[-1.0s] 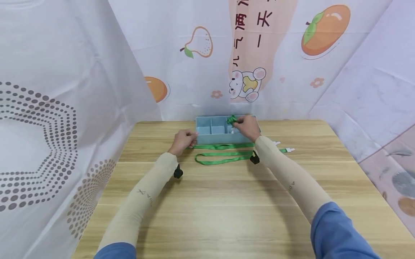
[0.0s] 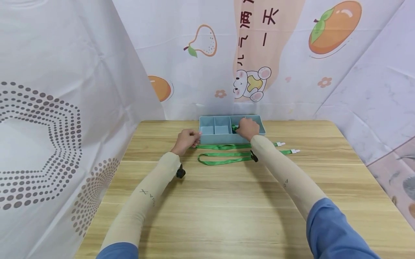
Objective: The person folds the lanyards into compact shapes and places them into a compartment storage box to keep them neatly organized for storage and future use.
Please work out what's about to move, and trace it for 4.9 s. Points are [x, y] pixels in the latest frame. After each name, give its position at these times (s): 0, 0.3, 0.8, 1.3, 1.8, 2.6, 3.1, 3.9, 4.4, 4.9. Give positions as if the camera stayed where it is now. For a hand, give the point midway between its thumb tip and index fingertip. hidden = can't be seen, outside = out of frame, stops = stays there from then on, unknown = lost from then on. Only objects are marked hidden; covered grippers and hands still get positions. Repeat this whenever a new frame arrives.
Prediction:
left hand: [199, 135] [199, 135] [199, 135] [197, 137] [198, 155] [196, 157] [197, 152] [192, 148] [186, 148] [206, 153]
right hand: [239, 132] [241, 128] [254, 122] [266, 134] [274, 146] [290, 153] [292, 155] [292, 153] [287, 157] [280, 158]

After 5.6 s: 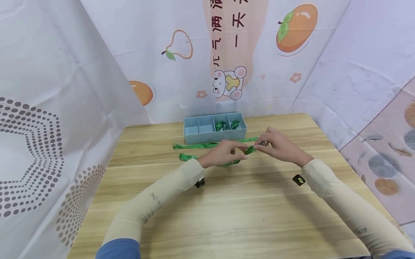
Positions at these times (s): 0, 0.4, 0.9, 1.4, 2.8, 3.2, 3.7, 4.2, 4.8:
green lanyard with white clip: [231, 161] [237, 157] [232, 163] [233, 157] [233, 145] [230, 148] [230, 147] [229, 149] [226, 144]
left hand: [249, 153] [238, 158] [245, 154] [229, 151] [184, 146] [184, 150] [179, 148] [179, 147] [173, 137]
right hand: [255, 150] [258, 148] [259, 150] [264, 148] [281, 148] [278, 151] stops

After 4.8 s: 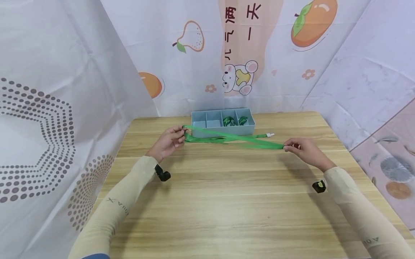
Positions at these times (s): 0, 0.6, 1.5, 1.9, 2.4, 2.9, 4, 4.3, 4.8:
green lanyard with white clip: [235, 140] [234, 140] [232, 140] [232, 141] [233, 142] [232, 146] [227, 167] [230, 167] [229, 159]
left hand: [181, 131] [178, 133] [179, 133] [177, 135] [182, 133] [183, 137] [207, 137] [219, 138] [231, 144]
right hand: [284, 149] [284, 150] [283, 149] [282, 149] [283, 149] [281, 147] [256, 147] [249, 146] [239, 146]

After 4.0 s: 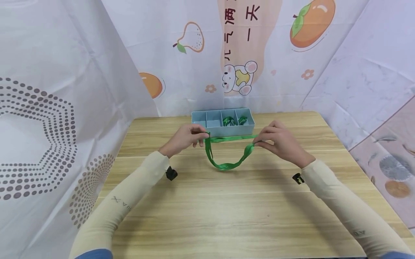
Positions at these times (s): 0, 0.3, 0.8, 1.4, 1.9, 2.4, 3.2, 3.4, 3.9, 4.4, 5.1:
green lanyard with white clip: [227, 166] [229, 166] [229, 158] [225, 160] [226, 157] [236, 145] [241, 146] [237, 144] [233, 140] [230, 141] [228, 143]
left hand: [207, 136] [218, 137] [230, 143] [231, 144] [227, 155] [225, 157] [224, 160] [218, 154] [206, 138] [203, 136] [203, 138]
right hand: [255, 146] [248, 146] [238, 145] [233, 144] [239, 138] [248, 133] [257, 130] [262, 133] [259, 143] [255, 148] [253, 147]

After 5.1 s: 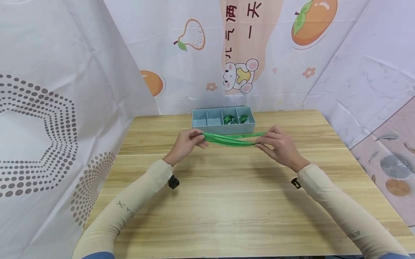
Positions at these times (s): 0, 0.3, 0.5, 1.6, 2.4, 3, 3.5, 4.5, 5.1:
green lanyard with white clip: [229, 141] [222, 143] [220, 144] [224, 135] [228, 147] [226, 145] [225, 131] [231, 141] [234, 137]
left hand: [204, 137] [200, 129] [198, 127] [226, 122] [227, 125] [224, 122] [209, 123] [230, 150] [232, 142]
right hand: [254, 145] [246, 158] [243, 161] [235, 148] [226, 156] [221, 155] [235, 141] [231, 140] [229, 130]

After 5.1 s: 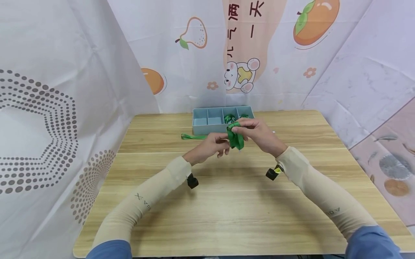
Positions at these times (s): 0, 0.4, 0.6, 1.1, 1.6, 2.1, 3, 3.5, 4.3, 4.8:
green lanyard with white clip: [235, 136] [234, 128] [232, 128] [227, 129] [228, 133] [229, 136] [230, 137] [233, 145] [232, 134] [231, 135]
left hand: [233, 141] [228, 128] [236, 138] [234, 139] [233, 146] [234, 149] [235, 153] [232, 161] [234, 142] [232, 146]
right hand: [231, 129] [230, 121] [228, 122] [227, 123] [233, 124] [227, 132] [227, 132] [228, 144] [233, 127] [231, 129]

